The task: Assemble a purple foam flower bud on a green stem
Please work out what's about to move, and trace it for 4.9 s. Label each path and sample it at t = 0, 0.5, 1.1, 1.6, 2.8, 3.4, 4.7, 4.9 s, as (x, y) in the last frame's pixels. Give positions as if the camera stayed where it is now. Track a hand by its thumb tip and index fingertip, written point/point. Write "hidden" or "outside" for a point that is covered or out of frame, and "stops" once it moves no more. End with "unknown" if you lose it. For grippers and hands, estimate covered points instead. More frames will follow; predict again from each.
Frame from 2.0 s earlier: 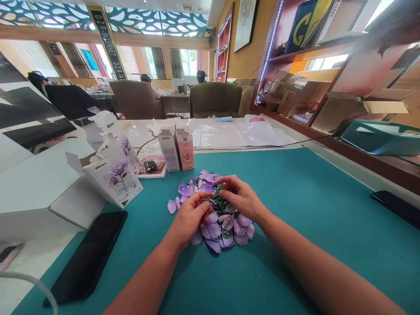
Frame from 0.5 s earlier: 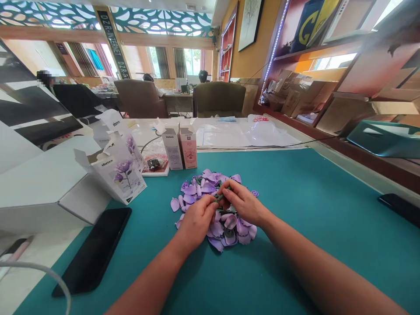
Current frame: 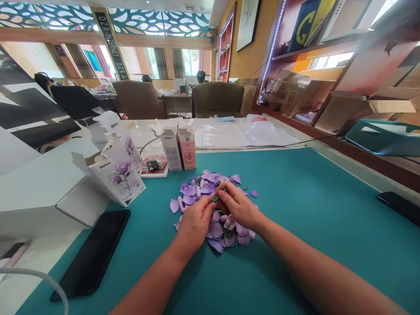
green flower stem: (215, 199) (215, 196) (206, 191) (206, 191) (213, 197) (218, 199) stops
left hand: (215, 203)/(217, 212) (216, 204)/(220, 197) (212, 193)/(212, 195) (214, 193)/(212, 196) (218, 199)/(217, 198) (221, 202)/(219, 203) (220, 204)/(220, 211) (220, 202)/(220, 207)
right hand: (217, 190)/(217, 197) (233, 176)/(226, 179) (225, 192)/(220, 194) (224, 201)/(225, 207) (222, 194)/(217, 191) (222, 190)/(226, 193) (217, 197)/(224, 201) (220, 191)/(223, 197)

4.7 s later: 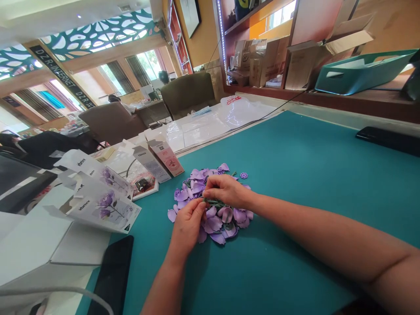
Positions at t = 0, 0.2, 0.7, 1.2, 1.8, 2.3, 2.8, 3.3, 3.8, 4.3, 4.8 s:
green flower stem: (203, 200) (203, 199) (193, 196) (196, 197) (200, 197) (203, 198) (203, 198) (204, 199) (204, 199) (195, 192) (200, 195)
left hand: (207, 202)/(211, 207) (205, 200)/(210, 203) (199, 197)/(197, 194) (203, 198)/(202, 194) (204, 199)/(208, 198) (207, 200)/(210, 201) (206, 201)/(209, 208) (207, 203)/(208, 215) (207, 204)/(207, 218) (198, 197)/(202, 200) (204, 200)/(205, 203)
right hand: (203, 196)/(211, 197) (203, 189)/(208, 194) (221, 178)/(218, 182) (227, 186)/(225, 187) (207, 182)/(204, 181) (204, 183)/(205, 185) (205, 182)/(210, 188) (203, 187)/(213, 195) (202, 190)/(209, 196) (219, 164)/(217, 171) (241, 178)/(237, 180)

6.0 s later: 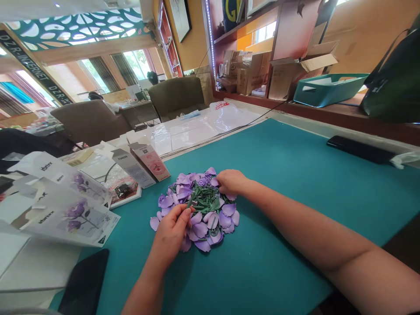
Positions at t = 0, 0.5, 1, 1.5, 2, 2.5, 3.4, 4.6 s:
green flower stem: (189, 204) (189, 203) (189, 204) (187, 203) (187, 203) (188, 205) (183, 201) (179, 201)
left hand: (192, 208)/(195, 210) (191, 207)/(195, 211) (190, 207)/(195, 213) (192, 206)/(195, 216) (192, 207)/(193, 219) (192, 207)/(193, 219) (187, 205)/(189, 200) (184, 205)/(186, 201)
right hand: (223, 187)/(220, 187) (193, 187)/(195, 186) (190, 191)/(195, 191) (190, 192)/(194, 191) (190, 193)/(193, 194) (187, 196)/(193, 194) (217, 171)/(210, 173) (208, 191)/(204, 196)

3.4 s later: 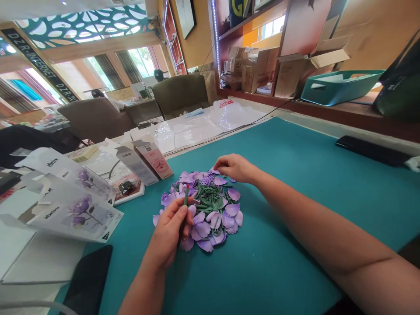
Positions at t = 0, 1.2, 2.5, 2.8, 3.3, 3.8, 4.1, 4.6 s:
right hand: (220, 170)/(214, 172) (211, 190)/(207, 195) (213, 195)/(211, 198) (216, 192)/(210, 195) (215, 192)/(213, 194) (208, 193)/(210, 196) (207, 196)/(209, 198) (197, 186)/(194, 183)

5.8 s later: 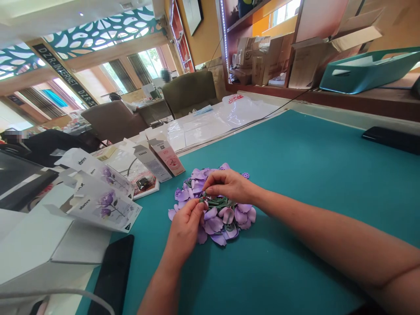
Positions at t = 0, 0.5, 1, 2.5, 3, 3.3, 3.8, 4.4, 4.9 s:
green flower stem: (201, 199) (201, 200) (202, 199) (198, 207) (196, 207) (196, 206) (196, 206) (195, 205) (198, 203)
left hand: (205, 202)/(207, 213) (204, 202)/(207, 214) (204, 203)/(208, 200) (203, 211)/(205, 213) (203, 206)/(203, 211) stops
right hand: (205, 194)/(206, 193) (203, 197)/(205, 196) (211, 184)/(210, 186) (217, 229)/(217, 229) (217, 229)/(216, 229) (218, 231)/(217, 231) (216, 238)/(218, 235) (215, 225)/(214, 225) (204, 193)/(208, 191)

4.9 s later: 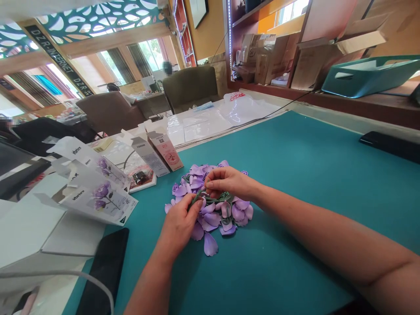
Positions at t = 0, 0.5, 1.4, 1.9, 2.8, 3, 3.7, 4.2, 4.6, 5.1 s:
left hand: (202, 199)/(203, 207) (200, 197)/(203, 207) (200, 198)/(203, 207) (199, 197)/(203, 206) (202, 199)/(203, 188) (202, 200)/(202, 188) (198, 198)/(196, 186) (198, 198)/(195, 187) (197, 196)/(194, 186) (199, 198)/(197, 187)
right hand: (202, 188)/(207, 187) (201, 188)/(204, 186) (202, 187)/(204, 196) (201, 188)/(204, 199) (220, 162)/(214, 165) (222, 161)/(216, 164) (226, 169)/(220, 172) (230, 166)/(222, 170) (231, 163)/(225, 164) (218, 182)/(216, 186)

